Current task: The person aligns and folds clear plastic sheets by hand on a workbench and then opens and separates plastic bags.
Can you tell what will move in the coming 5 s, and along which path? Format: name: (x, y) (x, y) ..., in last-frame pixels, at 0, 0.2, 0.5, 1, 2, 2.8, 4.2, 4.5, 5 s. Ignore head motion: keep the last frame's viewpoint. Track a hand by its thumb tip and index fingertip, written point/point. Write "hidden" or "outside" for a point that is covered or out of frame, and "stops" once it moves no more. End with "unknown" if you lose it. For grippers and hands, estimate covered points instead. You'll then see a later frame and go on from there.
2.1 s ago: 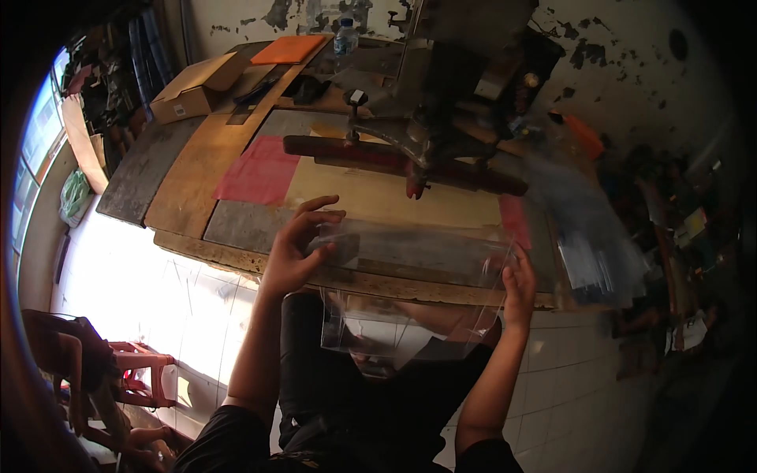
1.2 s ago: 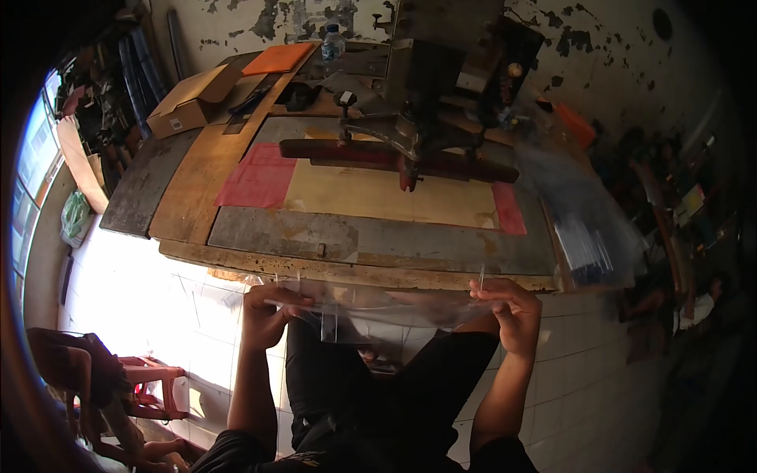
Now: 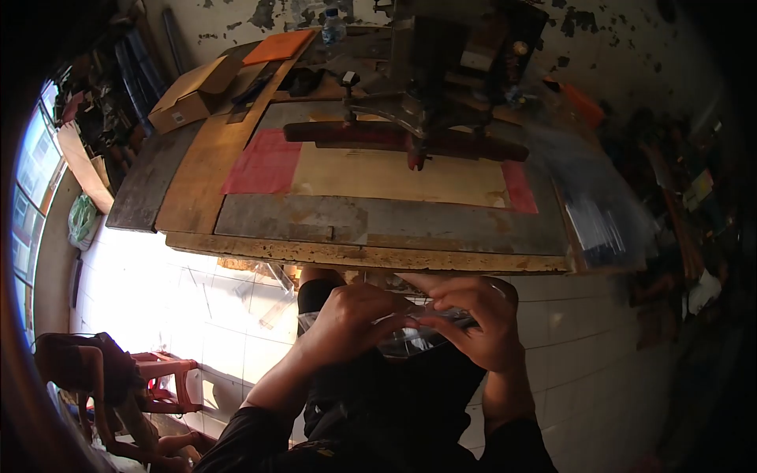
clear folded plastic sheet: (405, 325) (406, 325) (405, 319) (406, 317) (406, 322) (399, 320) (373, 293) (354, 289) (366, 280)
left hand: (410, 326)/(404, 307) (406, 320)/(404, 308) (395, 322)/(398, 308) (401, 318)/(405, 287) (403, 317)/(405, 306) (380, 305)/(376, 297) (301, 258)/(298, 241) (271, 246)/(278, 240) (300, 253)/(253, 205)
right hand: (424, 326)/(436, 301) (433, 325)/(444, 307) (430, 321)/(440, 309) (428, 316)/(436, 295) (441, 321)/(446, 314) (446, 320)/(458, 302) (454, 290)/(464, 209) (423, 310)/(433, 236) (451, 279)/(452, 262)

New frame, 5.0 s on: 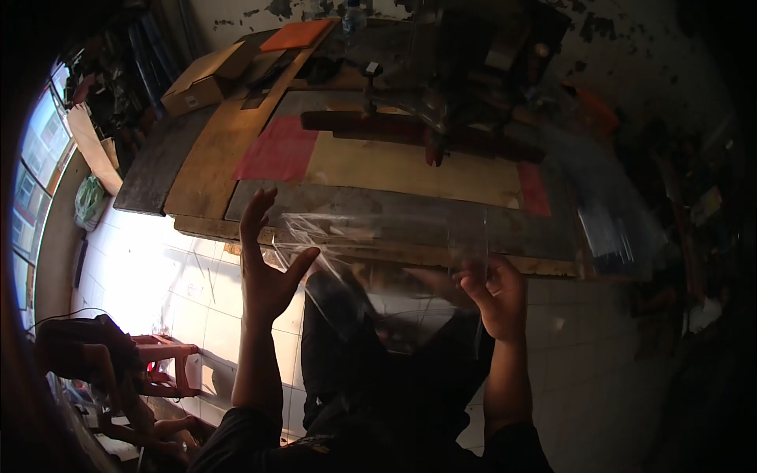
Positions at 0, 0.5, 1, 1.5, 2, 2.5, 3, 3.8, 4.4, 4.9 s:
clear folded plastic sheet: (381, 274) (391, 303) (390, 291) (381, 295) (287, 291) (214, 275) (240, 273) (282, 269) stops
left hand: (314, 243)/(268, 191) (382, 287)/(385, 274) (316, 255)/(316, 250) (300, 253)/(300, 224) (176, 264)/(172, 241) (166, 285)/(160, 277) (312, 311)/(309, 309) (300, 268)/(296, 263) (412, 288)/(405, 275) (413, 285)/(409, 280)
right hand: (465, 278)/(467, 260) (446, 323)/(453, 293) (472, 321)/(478, 282) (481, 284)/(490, 260) (437, 272)/(440, 243) (483, 256)/(490, 242) (480, 267)/(485, 249) (401, 289)/(420, 269) (406, 279)/(393, 275) (397, 286)/(401, 279)

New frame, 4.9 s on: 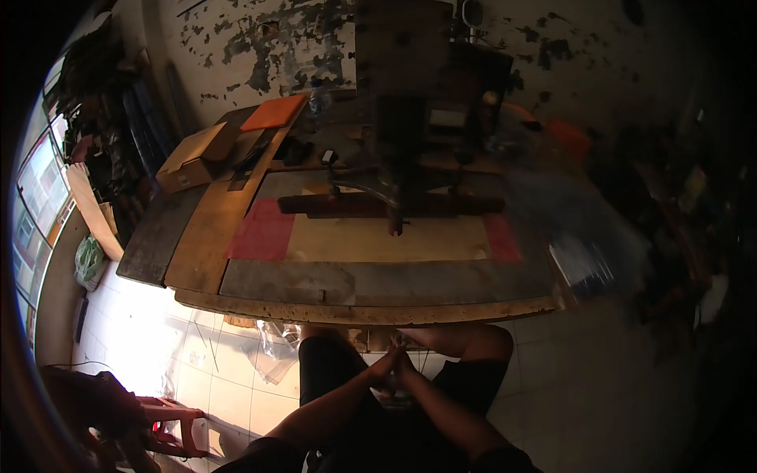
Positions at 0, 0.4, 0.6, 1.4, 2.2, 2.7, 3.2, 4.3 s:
left hand: (400, 343)/(398, 338) (410, 358)/(397, 344) (412, 360)/(403, 348) (385, 350)/(392, 352) (388, 349)/(391, 351) (371, 227)/(366, 236) (368, 239)/(368, 247) (370, 239)/(372, 236)
right hand: (387, 346)/(391, 339) (378, 350)/(380, 332) (387, 336)/(371, 332) (376, 347)/(380, 354) (379, 349)/(381, 344) (372, 287)/(368, 267) (385, 275)/(378, 252) (383, 280)/(385, 261)

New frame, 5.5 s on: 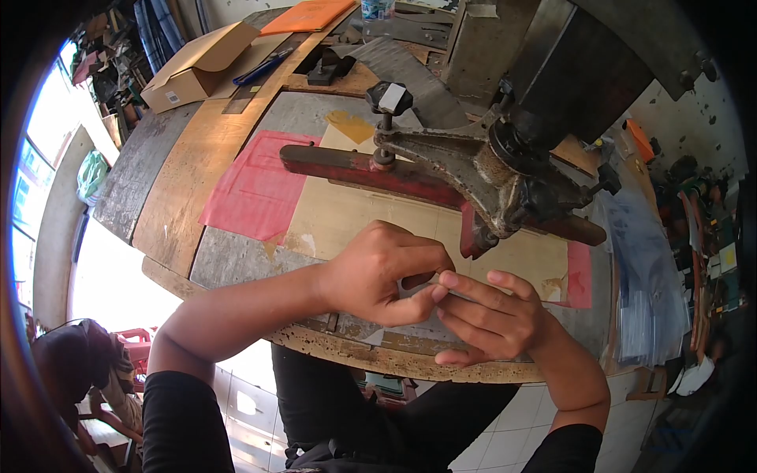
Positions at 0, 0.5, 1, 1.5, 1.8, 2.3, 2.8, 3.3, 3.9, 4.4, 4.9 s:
left hand: (433, 289)/(437, 280) (433, 291)/(438, 279) (434, 286)/(446, 275) (437, 289)/(445, 277) (436, 283)/(440, 259) (437, 286)/(442, 261) (439, 282)/(444, 254) (443, 272)/(447, 256) (442, 275)/(440, 261) (448, 284)/(441, 268) (448, 301)/(441, 292)
right hand: (438, 347)/(450, 315) (436, 345)/(448, 313) (437, 344)/(448, 313) (437, 345)/(447, 312) (435, 346)/(452, 312) (438, 344)/(450, 314) (441, 345)/(454, 314) (439, 351)/(451, 317) (440, 351)/(452, 318) (441, 349)/(458, 321) (440, 346)/(471, 331)

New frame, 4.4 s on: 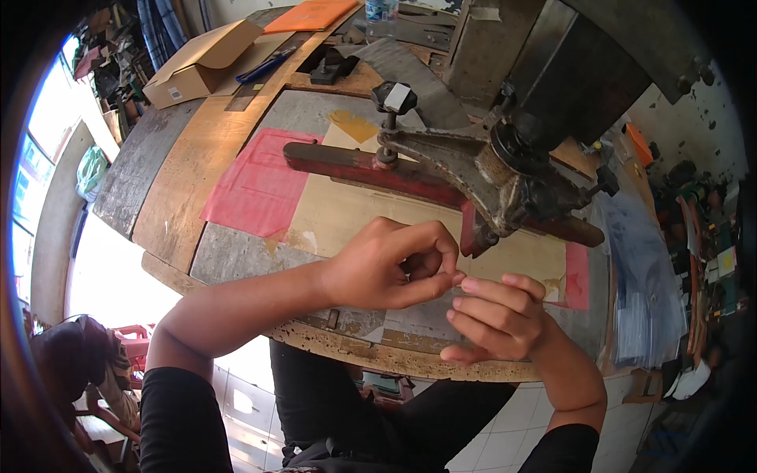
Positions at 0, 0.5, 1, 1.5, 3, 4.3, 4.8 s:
left hand: (449, 282)/(443, 265) (449, 298)/(442, 290) (445, 301)/(437, 292) (443, 299)/(436, 291) (435, 308)/(434, 295) stops
right hand: (441, 347)/(459, 319) (440, 343)/(471, 329) (437, 344)/(469, 330) (450, 318)/(470, 319) (456, 317)/(462, 320) stops

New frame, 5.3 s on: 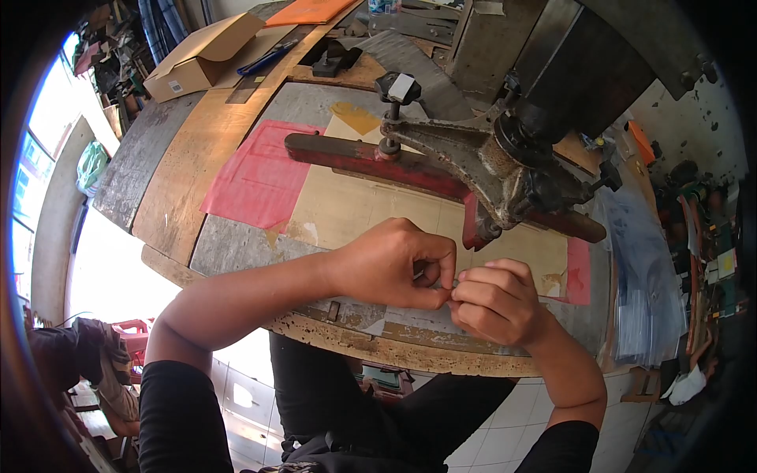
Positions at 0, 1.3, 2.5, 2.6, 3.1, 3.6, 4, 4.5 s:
right hand: (459, 306)/(462, 310) (463, 297)/(464, 301) (462, 297)/(462, 300) (462, 297)/(462, 297) (466, 290)/(490, 296) (467, 284)/(486, 292) stops

